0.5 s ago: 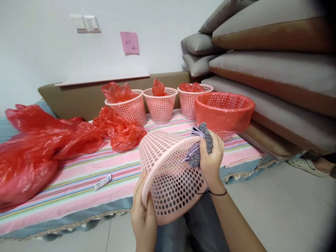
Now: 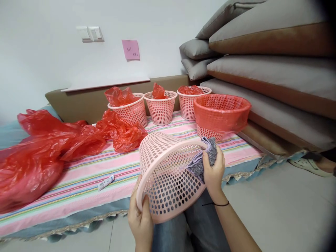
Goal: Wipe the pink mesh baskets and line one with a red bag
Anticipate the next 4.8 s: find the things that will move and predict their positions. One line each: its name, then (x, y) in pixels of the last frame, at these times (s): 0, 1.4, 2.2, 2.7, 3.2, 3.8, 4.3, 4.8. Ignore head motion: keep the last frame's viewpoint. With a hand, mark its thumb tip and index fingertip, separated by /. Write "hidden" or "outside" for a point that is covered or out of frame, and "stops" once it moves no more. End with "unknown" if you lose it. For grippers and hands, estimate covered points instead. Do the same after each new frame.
pink mesh basket: (171, 175) (177, 170) (173, 168) (174, 167) (173, 167) (181, 171) (176, 174) (174, 174)
gray cloth with purple trim: (203, 159) (192, 145) (202, 158) (172, 138) (199, 149) (196, 138) (178, 142) (204, 160)
left hand: (146, 194)/(141, 184) (175, 138)/(177, 140) (162, 147)/(167, 150) (161, 139)/(173, 146) (166, 156)/(167, 148) (163, 183)/(159, 181) (155, 144)/(163, 134) (167, 163)/(169, 149)
right hand: (206, 153)/(213, 144) (199, 138)/(191, 124) (208, 144)/(207, 135) (165, 148)/(158, 138) (204, 143)/(205, 133) (195, 134)/(192, 123) (173, 151)/(167, 140) (208, 144)/(205, 138)

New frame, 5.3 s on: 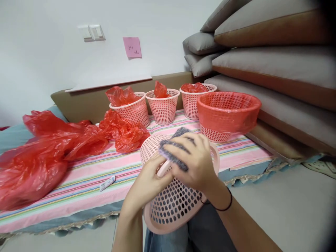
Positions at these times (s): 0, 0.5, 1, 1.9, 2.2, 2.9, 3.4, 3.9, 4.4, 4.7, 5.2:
pink mesh basket: (174, 183) (174, 181) (177, 181) (174, 182) (172, 183) (174, 183) (181, 178) (176, 179) (173, 179) (172, 179) (173, 175)
gray cloth with purple trim: (176, 147) (194, 150) (212, 166) (199, 150) (183, 151) (208, 181) (208, 154) (196, 155) (201, 159) (183, 149) (184, 148)
left hand: (174, 170)/(180, 157) (184, 173)/(181, 147) (175, 165)/(176, 147) (169, 179)/(178, 155) (169, 180)/(177, 156) (140, 194)/(152, 174) (144, 204)/(140, 194) (157, 169)/(167, 148) (144, 178)/(161, 153) (162, 171)/(165, 148) (180, 208)/(180, 175)
right hand: (175, 157)/(166, 145) (194, 143)/(190, 132) (219, 149)/(216, 143) (199, 141)/(194, 131) (179, 151)/(172, 140) (215, 157)/(211, 152) (207, 143)/(204, 133) (195, 148)/(190, 136) (204, 148)/(201, 138) (178, 146)/(174, 134) (183, 141)/(180, 131)

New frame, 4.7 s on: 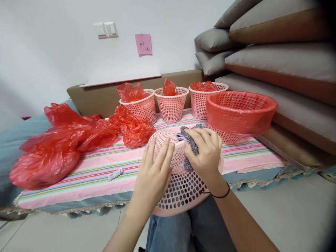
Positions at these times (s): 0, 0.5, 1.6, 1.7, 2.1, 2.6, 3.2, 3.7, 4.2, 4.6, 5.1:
pink mesh basket: (180, 173) (180, 170) (181, 172) (180, 171) (180, 171) (179, 171) (187, 170) (182, 170) (181, 169) (172, 167) (181, 170)
gray cloth with purple trim: (191, 146) (193, 144) (214, 171) (212, 161) (184, 142) (209, 154) (215, 149) (189, 148) (211, 157) (205, 185) (214, 184)
left hand: (169, 165)/(174, 143) (185, 202)/(187, 171) (164, 159)/(176, 143) (167, 160)/(177, 142) (167, 157)/(178, 146) (164, 162)/(176, 146) (157, 171)/(156, 167) (168, 156)/(165, 140) (159, 161)/(163, 151) (142, 181)/(138, 175) (152, 186)/(147, 179)
right hand: (186, 142)/(183, 130) (192, 137)/(189, 128) (223, 150)/(221, 144) (218, 145)/(216, 138) (179, 144)/(176, 132) (215, 145)/(219, 136) (213, 143)/(218, 128) (184, 147)/(183, 134) (212, 151)/(215, 141) (213, 170)/(213, 165) (223, 169)/(226, 162)

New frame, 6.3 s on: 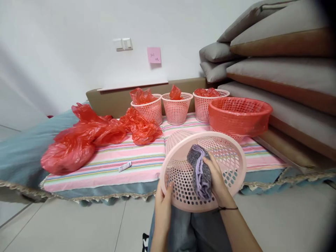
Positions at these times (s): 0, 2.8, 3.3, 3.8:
pink mesh basket: (199, 170) hidden hidden (197, 164)
gray cloth with purple trim: (200, 172) (202, 180) (198, 171) (195, 164)
left hand: (172, 182)/(168, 173) (205, 170)/(196, 151) (159, 170)/(150, 160) (165, 172)/(163, 167)

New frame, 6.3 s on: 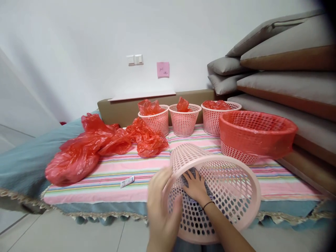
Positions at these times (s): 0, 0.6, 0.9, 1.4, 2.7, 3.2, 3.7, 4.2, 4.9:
pink mesh basket: (207, 193) (197, 176) stops
gray cloth with purple trim: (195, 185) (191, 174) (192, 174) (196, 210) (212, 220) (211, 227) (212, 230) (210, 223) (200, 218)
left hand: (180, 180)/(175, 166) (162, 173)/(162, 160) (166, 175)/(165, 162) (167, 186)/(159, 171) (199, 223)/(204, 208) (198, 217)/(204, 222) (202, 219)/(205, 208) (192, 205)/(192, 221) (178, 197)/(176, 194)
right hand: (182, 185)/(183, 173) (181, 176)/(180, 165) (182, 176)/(181, 166) (199, 230)/(187, 201) (217, 225)/(214, 213) (227, 224)/(209, 217) (222, 246)/(210, 219) (239, 233)/(210, 214) (217, 241)/(214, 212)

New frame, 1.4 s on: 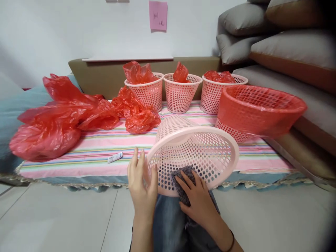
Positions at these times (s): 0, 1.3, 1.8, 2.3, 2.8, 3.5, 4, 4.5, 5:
gray cloth with purple trim: (184, 185) (200, 197) (198, 204) (200, 208) (199, 201) (188, 196) (199, 189) (204, 195) (204, 201)
left hand: (154, 167)/(145, 152) (188, 201)/(194, 188) (186, 197)/(193, 202) (190, 198)/(195, 189) (182, 185)/(179, 199) (166, 178)/(165, 173) (190, 195)/(185, 180) (186, 195)/(198, 183) (185, 197)/(173, 168)
right hand: (185, 201)/(175, 177) (204, 201)/(201, 188) (215, 200)/(197, 193) (210, 223)/(197, 195) (229, 212)/(199, 191) (204, 217)/(202, 189) (215, 202)/(206, 193) (207, 206)/(222, 170) (213, 205)/(207, 191)

